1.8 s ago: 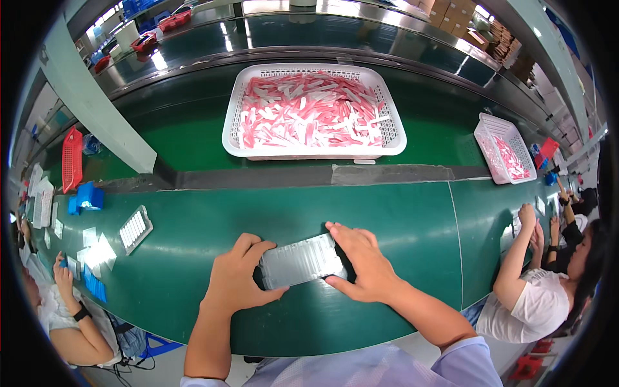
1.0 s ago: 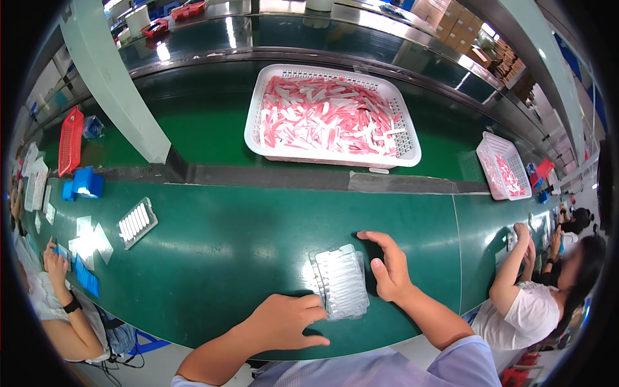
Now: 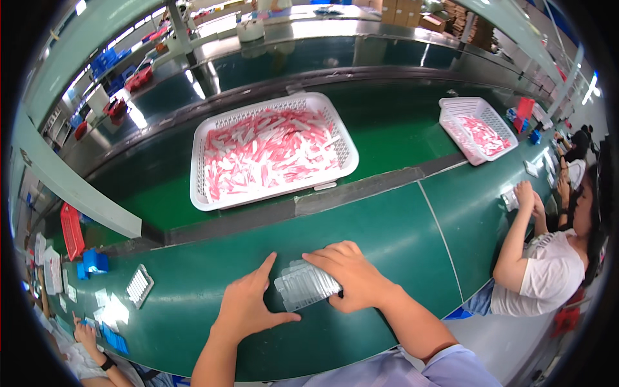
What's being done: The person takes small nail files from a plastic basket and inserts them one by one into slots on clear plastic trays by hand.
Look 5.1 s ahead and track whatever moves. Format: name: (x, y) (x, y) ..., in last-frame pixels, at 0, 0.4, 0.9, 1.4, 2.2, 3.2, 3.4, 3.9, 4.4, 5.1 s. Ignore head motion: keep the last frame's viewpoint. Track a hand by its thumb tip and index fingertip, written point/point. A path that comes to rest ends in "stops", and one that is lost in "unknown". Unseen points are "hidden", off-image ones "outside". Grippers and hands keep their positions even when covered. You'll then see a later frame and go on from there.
clear slotted plastic tray: (305, 289) (313, 287) (316, 280) (297, 296) (289, 297) stops
clear slotted plastic tray: (308, 285) (313, 281) (326, 261) (358, 279) stops
clear slotted plastic tray: (310, 283) (316, 287) (325, 253) (360, 274) (412, 257) stops
small bunch of pink and white nail files: hidden hidden hidden hidden (265, 327) (256, 345) (255, 342) (272, 343) (262, 340) (276, 349)
left hand: (297, 309)/(276, 264) (304, 307)/(287, 276) (306, 297)/(291, 251) (286, 318)/(270, 281) (269, 329)/(278, 310) (266, 349)/(274, 335) (260, 347)/(269, 326) (277, 346)/(279, 318) (269, 347)/(270, 319) (282, 351)/(282, 318)
right hand: (334, 293)/(309, 256) (329, 301)/(317, 258) (331, 277)/(336, 230) (369, 294)/(365, 250) (420, 272)/(418, 232) (282, 301)/(281, 298) (287, 319)/(283, 306) (276, 324)/(272, 314) (288, 306)/(286, 297) (285, 344)/(281, 336)

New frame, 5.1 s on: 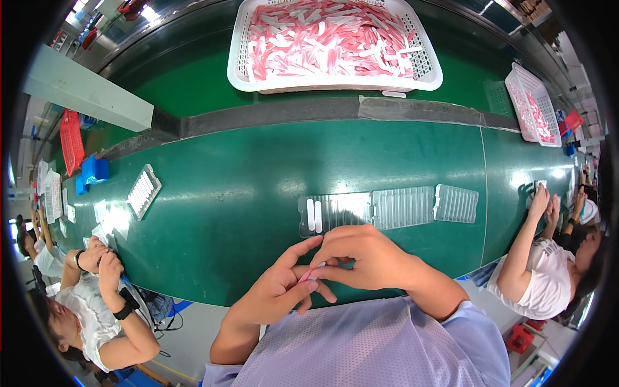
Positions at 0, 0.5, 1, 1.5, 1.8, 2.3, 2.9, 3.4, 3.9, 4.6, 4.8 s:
small bunch of pink and white nail files: (306, 277) (293, 272) (287, 272) (287, 266) (298, 267) (294, 266) (293, 266) (295, 260) (296, 259) (295, 253) (303, 255)
pink and white nail file: hidden hidden (345, 223) (324, 216) (327, 217) (330, 206) (324, 220) (324, 217) stops
pink and white nail file: hidden hidden hidden hidden hidden hidden hidden hidden (309, 255) (296, 251) (316, 243)
left hand: (313, 280)/(317, 237) (311, 273)/(314, 269) (302, 269)/(296, 271) (298, 264)/(299, 259) (311, 269)/(313, 265) (305, 266)/(306, 263) (305, 263)/(305, 265) (307, 259)/(307, 260) (309, 258)/(312, 252) (299, 260)/(314, 246) (307, 260)/(323, 249)
right hand: (320, 272)/(317, 263) (338, 274)/(327, 237) (350, 230)/(348, 228) (341, 245)/(330, 230) (335, 229)/(333, 209) (335, 214)/(337, 204) (332, 210)/(323, 175) (327, 214)/(330, 174) (317, 251)/(318, 245) (321, 232)/(321, 218) (324, 241)/(330, 240)

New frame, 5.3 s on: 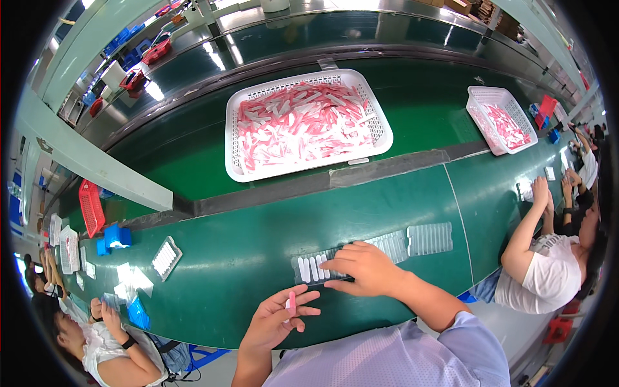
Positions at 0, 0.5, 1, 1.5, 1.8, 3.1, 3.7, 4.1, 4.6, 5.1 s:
small bunch of pink and white nail files: (291, 303) (281, 306) (271, 309) (287, 306) hidden hidden hidden hidden hidden hidden
pink and white nail file: (293, 301) (338, 251) (326, 266) stops
pink and white nail file: hidden hidden (271, 309) (287, 306) (311, 302) (344, 256) (386, 234) (388, 249) (343, 255) (333, 263)
left hand: (296, 307)/(305, 286) (299, 301)/(315, 294) (264, 296)/(283, 292) (293, 312)/(290, 277) (315, 310)/(302, 270) (303, 291)/(304, 270) (309, 290)/(311, 271) (310, 291)/(305, 267) (294, 302)/(293, 263) (318, 301)/(316, 270)
right hand: (329, 285)/(331, 272) (347, 250)/(344, 253) (338, 256)/(337, 255) (318, 292)/(320, 278) (322, 303)/(332, 298) (356, 262)/(353, 255) (398, 233)/(384, 241) (400, 249)/(390, 249) (345, 260)/(343, 258) (339, 262)/(339, 232)

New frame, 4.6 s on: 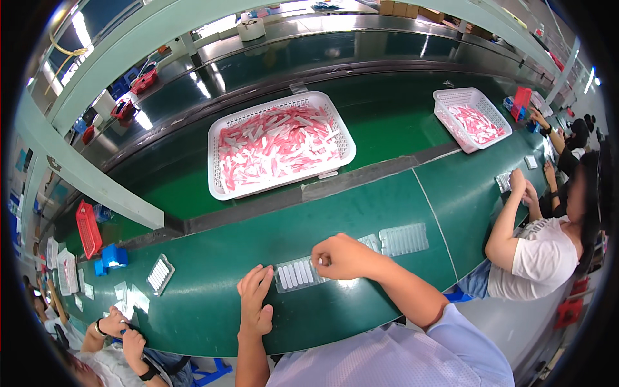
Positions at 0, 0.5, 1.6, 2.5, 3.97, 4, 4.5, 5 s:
pink and white nail file: (319, 261) (312, 270) stops
left hand: (276, 305)/(274, 271) (302, 308)/(297, 278) (273, 183)/(259, 143) (263, 165)/(261, 149) (315, 144)/(324, 127) (311, 145)/(319, 127) (301, 167)/(315, 140) (292, 164)/(299, 135)
right hand: (322, 266)/(321, 264) (318, 269)/(315, 241) (396, 251)/(414, 220) (390, 252)/(411, 222) (386, 252)/(407, 225) stops

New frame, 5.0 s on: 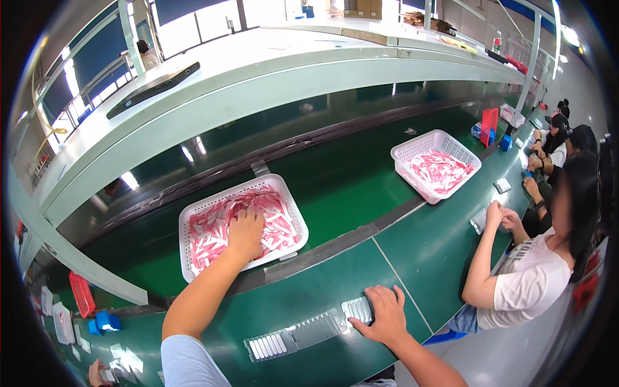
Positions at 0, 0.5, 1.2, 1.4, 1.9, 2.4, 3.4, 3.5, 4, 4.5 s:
handful of pink and white nail files: hidden hidden hidden hidden hidden (253, 217) (177, 220) (172, 245) outside outside
left hand: (257, 245)/(260, 218) (265, 221)/(265, 205) (262, 226)/(260, 202) (264, 229)/(257, 207) (259, 230)/(257, 217) (272, 228)/(257, 216) (178, 200)/(185, 202) (186, 224)/(192, 234) (325, 375)/(330, 383) outside
right hand: (351, 320)/(369, 292) (350, 320)/(368, 293) (350, 321)/(367, 293) (350, 321)/(367, 294) (350, 319)/(367, 292) (350, 323)/(367, 296) (350, 321)/(368, 291) (353, 321)/(371, 291) (291, 383)/(276, 377) outside

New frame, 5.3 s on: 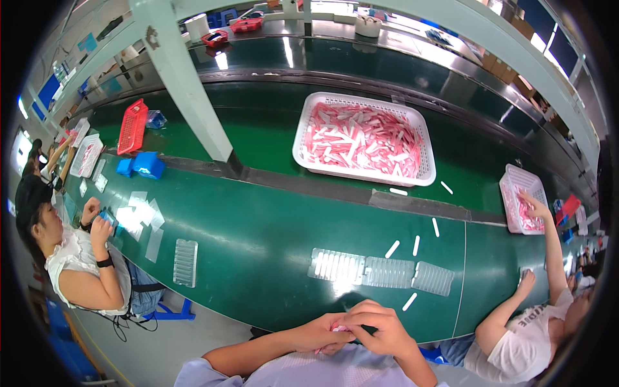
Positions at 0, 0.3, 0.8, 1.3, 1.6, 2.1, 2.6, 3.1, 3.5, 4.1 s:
handful of pink and white nail files: (334, 335) (334, 337) (334, 327) (334, 326) (334, 325) (329, 316) (333, 322) (327, 326) (315, 322) (316, 324)
pink and white nail file: (409, 301) (409, 301) (409, 301) (409, 301) (409, 301) (409, 301) (402, 301) (397, 310) (398, 302) (377, 294)
left hand: (354, 338)/(352, 336) (353, 341)/(348, 346) (350, 309)/(353, 311) (351, 308)/(353, 304) (348, 306)/(350, 308) (345, 320)/(341, 323) (347, 344)/(337, 338) (340, 341)/(340, 334) (332, 336)/(326, 333) (335, 334)/(324, 331)
right hand: (349, 327)/(342, 325) (346, 328)/(342, 318) (331, 333)/(330, 299) (337, 328)/(328, 295) (335, 326)/(326, 294) (359, 326)/(373, 295) (397, 314)/(406, 302) (395, 311)/(401, 308) (403, 300)/(398, 303) (379, 301)/(373, 290)

